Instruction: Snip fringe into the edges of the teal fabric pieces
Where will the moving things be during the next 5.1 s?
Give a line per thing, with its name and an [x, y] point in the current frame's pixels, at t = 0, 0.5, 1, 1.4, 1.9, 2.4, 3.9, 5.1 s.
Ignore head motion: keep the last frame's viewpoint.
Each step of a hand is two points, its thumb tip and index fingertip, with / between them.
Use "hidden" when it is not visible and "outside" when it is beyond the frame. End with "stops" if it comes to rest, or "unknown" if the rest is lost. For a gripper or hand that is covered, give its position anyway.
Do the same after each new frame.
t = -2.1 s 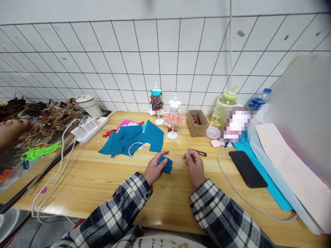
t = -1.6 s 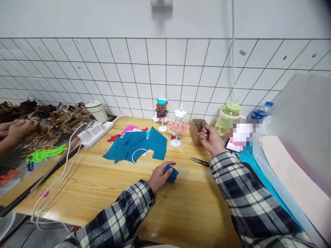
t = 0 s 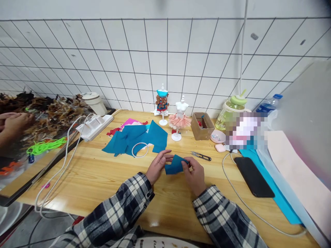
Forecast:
long teal fabric strip with fringed edge: [175, 165] [173, 167] [183, 160] [182, 155] [180, 151] [181, 159] [172, 160] [173, 161]
black thread snips: [202, 156] [202, 156] hidden hidden hidden hidden [183, 163] [181, 165]
left hand: [167, 158]/[171, 152] [179, 173]/[179, 165] [176, 167]/[172, 167] [167, 158]/[164, 156] [162, 152]/[157, 153] [164, 160]/[157, 148] [175, 156]/[174, 159] [178, 159]/[177, 158]
right hand: [182, 162]/[180, 163] [179, 164]/[178, 163] [198, 153]/[197, 155] [202, 152]/[200, 152] [202, 152]/[201, 152] [199, 152]/[196, 154] [185, 161]/[185, 170] [181, 162]/[184, 172]

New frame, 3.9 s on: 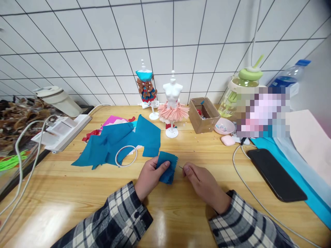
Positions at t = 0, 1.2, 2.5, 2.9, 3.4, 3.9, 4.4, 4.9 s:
long teal fabric strip with fringed edge: [167, 167] [169, 169] [172, 173] [172, 173] [172, 173] [170, 172] [174, 173] [183, 174]
black thread snips: [183, 169] [181, 173] [183, 177] [183, 177] [182, 178] [183, 178] [193, 169] [207, 163]
left hand: [171, 162]/[171, 165] [176, 167]/[174, 164] [178, 172]/[176, 167] [178, 172]/[177, 167] [178, 174]/[177, 168] [176, 169]/[175, 164] [179, 174]/[179, 163] [186, 194]/[186, 187]
right hand: [185, 167]/[186, 177] [180, 170]/[186, 180] [181, 173]/[187, 185] [180, 174]/[187, 186] [180, 175]/[189, 187] [181, 173]/[188, 187] [182, 172]/[184, 172] [196, 162]/[197, 160]

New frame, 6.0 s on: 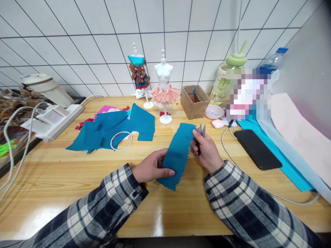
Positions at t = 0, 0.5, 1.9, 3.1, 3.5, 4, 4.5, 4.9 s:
long teal fabric strip with fringed edge: [177, 156] [164, 146] [164, 149] [166, 149] stops
black thread snips: [200, 134] hidden [176, 152] [179, 155] stops
left hand: [177, 174]/[183, 155] [169, 152]/[169, 143] [171, 151]/[168, 142] [172, 154]/[171, 142] stops

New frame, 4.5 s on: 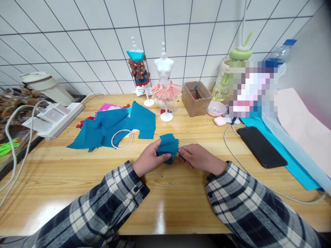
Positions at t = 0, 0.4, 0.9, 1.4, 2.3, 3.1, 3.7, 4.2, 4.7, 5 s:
long teal fabric strip with fringed edge: [168, 147] [168, 148] [163, 143] [164, 143] [145, 141] [147, 141] [143, 141] [151, 141] [188, 128] [188, 128]
black thread snips: [181, 154] [181, 154] [184, 145] [183, 149] [197, 140] [197, 140] [197, 140] [197, 140] [193, 141] [193, 148]
left hand: [173, 155]/[174, 142] [173, 155]/[173, 141] [171, 149]/[166, 133] [173, 150]/[167, 132] [146, 133]/[148, 131] [149, 133]/[150, 131] [148, 134]/[150, 134] [159, 143]/[158, 144] [159, 140]/[159, 139] [143, 132]/[144, 124]
right hand: [178, 149]/[185, 162] [178, 148]/[185, 161] [177, 145]/[179, 153] [175, 152]/[175, 153] [182, 160]/[179, 151] [161, 174]/[161, 177] [202, 82]/[203, 80] [165, 147]/[162, 145] [201, 137]/[204, 127] [200, 147]/[197, 147]

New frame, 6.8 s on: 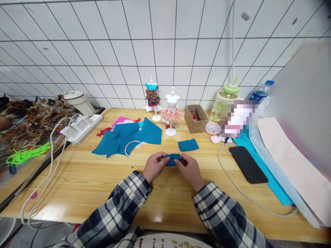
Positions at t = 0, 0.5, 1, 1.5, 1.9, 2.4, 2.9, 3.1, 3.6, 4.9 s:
small folded teal fabric piece: [172, 160] [174, 163] [174, 163] [173, 158] [172, 156] [173, 156] [170, 147] [167, 146] [164, 142] [168, 147]
black thread snips: hidden hidden hidden hidden hidden hidden [196, 167] [196, 167] [177, 157] [172, 157]
left hand: [171, 158]/[170, 159] [174, 163]/[170, 164] [173, 162]/[170, 163] [169, 159]/[168, 157] [170, 162]/[169, 157] [170, 158]/[167, 149] [171, 152]/[172, 152] [168, 149]/[168, 148] [167, 147]/[166, 146] [171, 150]/[170, 150]
right hand: [175, 161]/[175, 160] [178, 160]/[177, 158] [179, 160]/[177, 157] [178, 162]/[177, 161] [178, 161]/[177, 159] [178, 159]/[182, 150] [176, 150]/[181, 144] [173, 151]/[177, 147] [177, 156]/[181, 153] [172, 160]/[173, 166]

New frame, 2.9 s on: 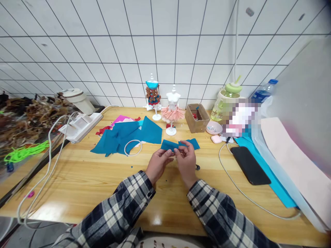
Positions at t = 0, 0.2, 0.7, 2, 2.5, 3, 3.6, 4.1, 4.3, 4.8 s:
black thread snips: [198, 167] [198, 167] [177, 156] [172, 156] [173, 156] [173, 156] [174, 157] stops
left hand: [171, 151]/[172, 152] [168, 148]/[168, 147] [167, 146]/[166, 145] [171, 149]/[170, 149] [172, 150]/[170, 149] [171, 149]/[170, 149] [173, 151]/[172, 150] [173, 151]/[173, 150] [174, 153]/[174, 151] [174, 153]/[175, 152]
right hand: [176, 149]/[181, 143] [173, 150]/[177, 146] [177, 155]/[181, 152] [172, 159]/[173, 165] [172, 159]/[172, 164] [172, 160]/[173, 166] [176, 156]/[176, 164] stops

